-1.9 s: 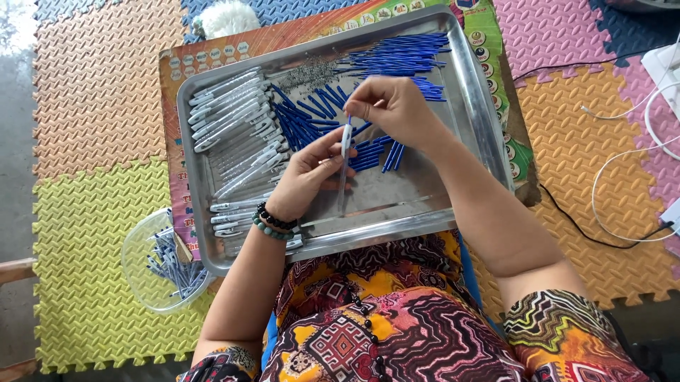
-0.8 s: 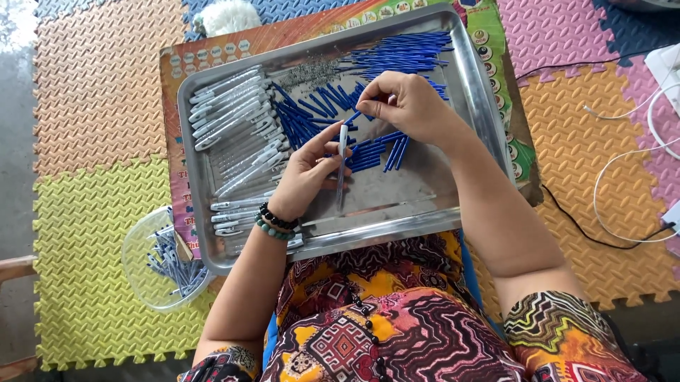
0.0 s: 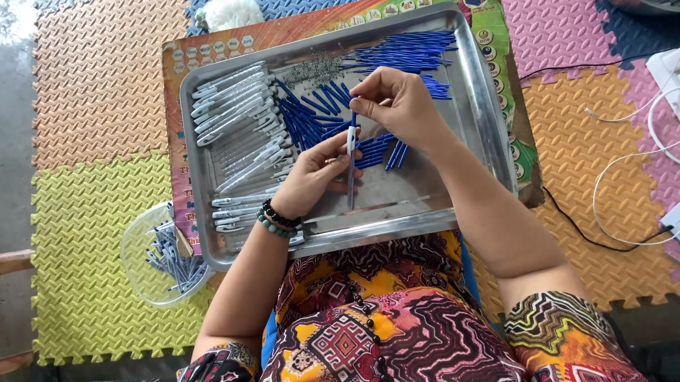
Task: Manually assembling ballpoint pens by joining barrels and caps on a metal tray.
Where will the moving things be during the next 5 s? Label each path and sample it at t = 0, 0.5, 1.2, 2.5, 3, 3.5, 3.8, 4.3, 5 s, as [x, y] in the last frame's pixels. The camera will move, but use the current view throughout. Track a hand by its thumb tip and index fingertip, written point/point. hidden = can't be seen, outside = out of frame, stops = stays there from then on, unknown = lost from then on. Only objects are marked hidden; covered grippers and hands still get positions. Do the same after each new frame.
clear pen barrel with white clip: [351, 167] [350, 165] [348, 166] [138, 168] hidden hidden hidden hidden hidden
bunch of clear pen barrels: [243, 209] [243, 209] [243, 209] [243, 209] [243, 209] [253, 193] [255, 165] [255, 157] [249, 159]
left hand: [348, 159]/[357, 129] [347, 157]/[351, 127] [347, 157]/[352, 129] [148, 182]/[135, 159] [224, 217]/[201, 175] [286, 221]/[280, 169] [280, 193]/[272, 141] [280, 188]/[257, 130] [237, 159]/[233, 148]
right hand: [349, 106]/[352, 96] [348, 108]/[347, 106] [347, 119]/[345, 122] [364, 85]/[362, 84] [366, 61]/[362, 69] [362, 76]/[362, 77] [361, 96]/[354, 87] [391, 46]/[386, 41] [409, 31]/[405, 27]

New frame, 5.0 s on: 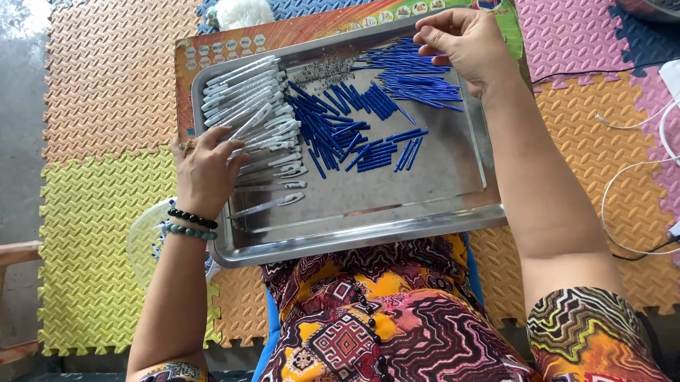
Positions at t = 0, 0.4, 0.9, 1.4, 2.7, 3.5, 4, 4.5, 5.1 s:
clear pen barrel with white clip: [244, 128] [255, 117] [338, 137] [345, 150] [351, 160] [361, 181] [350, 163] [356, 167] [359, 166]
short blue pen plunger: hidden hidden hidden hidden [409, 133] [409, 133] [403, 137] [378, 114] [373, 111]
left hand: [246, 156]/[242, 146] [257, 118]/[254, 114] [348, 121]/[344, 108] [351, 137]/[352, 115] [355, 153]/[357, 115] [367, 180]/[382, 146] [353, 157]/[349, 105] [362, 163]/[365, 122] [366, 165]/[370, 129]
right hand: [422, 33]/[418, 29] [372, 68]/[370, 60] [369, 84]/[369, 71] [354, 101]/[357, 92] [419, 49]/[420, 56] [386, 99]/[396, 96] [405, 136]/[407, 134] [384, 109]/[382, 103] [370, 107]/[371, 91]

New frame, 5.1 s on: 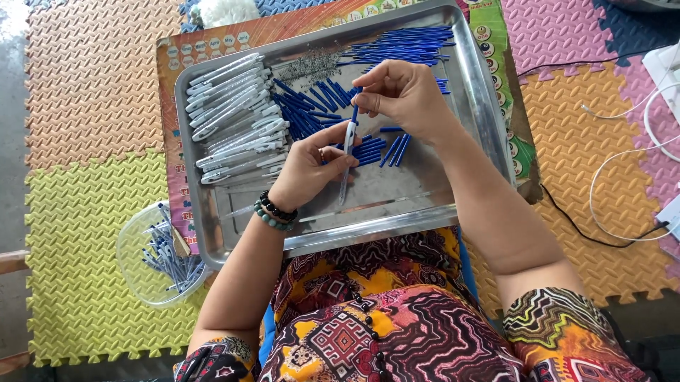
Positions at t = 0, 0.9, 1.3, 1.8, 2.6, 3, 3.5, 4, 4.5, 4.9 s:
clear pen barrel with white clip: [346, 162] [346, 160] [346, 159] [346, 159] [343, 139] [342, 142] [344, 143] stops
short blue pen plunger: [357, 106] [354, 108] [355, 109] [355, 108] [360, 90] [357, 97] hidden hidden hidden hidden
right hand: [355, 102]/[355, 86] [352, 104]/[355, 94] [352, 102]/[359, 95] [351, 105]/[357, 99] [365, 84]/[357, 80] [356, 95]/[359, 96] [357, 99]/[363, 103] [357, 98]/[368, 104] [356, 96]/[359, 96] [360, 97]/[365, 102]

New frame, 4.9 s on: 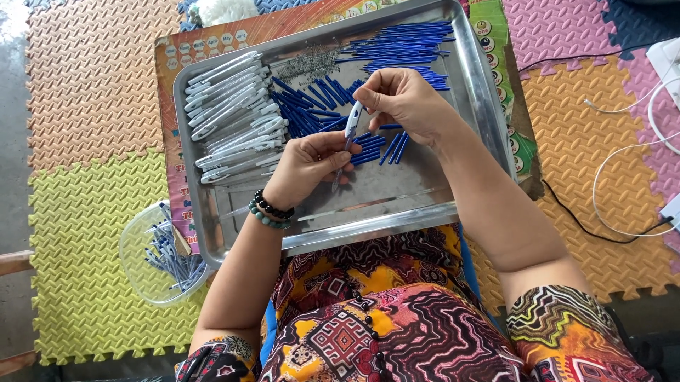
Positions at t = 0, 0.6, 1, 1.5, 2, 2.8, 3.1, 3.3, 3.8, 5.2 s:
clear pen barrel with white clip: [346, 144] [349, 149] [346, 146] [132, 140] [131, 234] hidden hidden hidden hidden hidden
clear pen barrel with white clip: [242, 210] [242, 210] [242, 210] [242, 210] [242, 210] [256, 202] [247, 158] [259, 125] [300, 134] [336, 151]
left hand: [347, 158]/[354, 136] [351, 161]/[357, 139] [348, 158]/[354, 136] [146, 166]/[136, 147] [137, 254]/[132, 242] [260, 205]/[264, 196] [263, 167]/[261, 153] [279, 123]/[277, 102] [311, 133]/[315, 104] [332, 152]/[337, 123]
right hand: [358, 94]/[363, 100] [356, 102]/[376, 103] [354, 94]/[372, 102] [354, 86]/[354, 85] [325, 68]/[325, 64] [328, 73]/[330, 63] [340, 54]/[334, 58] [314, 77]/[322, 67] [325, 65]/[319, 58] [407, 75]/[411, 68]

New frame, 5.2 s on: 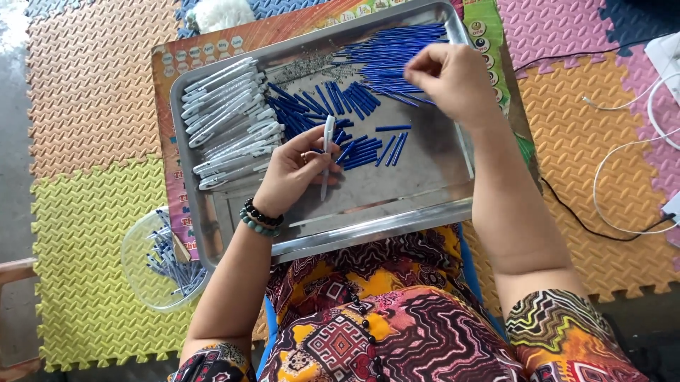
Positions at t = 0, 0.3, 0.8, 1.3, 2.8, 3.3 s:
clear pen barrel with white clip: [326, 158] [323, 156] [326, 164] [339, 176] stops
thin blue ink refill: hidden [404, 102] [376, 95] [369, 106] hidden hidden
short blue pen plunger: [393, 128] [393, 128] [393, 128] [393, 128] [351, 120] hidden
left hand: [327, 156]/[333, 126] [325, 154]/[329, 125] [328, 160]/[329, 117] [340, 174]/[352, 136] [339, 177]/[340, 127] [340, 172]/[343, 128]
right hand: [402, 77]/[405, 71] [402, 106]/[412, 101] [393, 60]/[390, 66] [382, 64]/[379, 71] [343, 106]/[350, 118] [359, 95]/[347, 99]

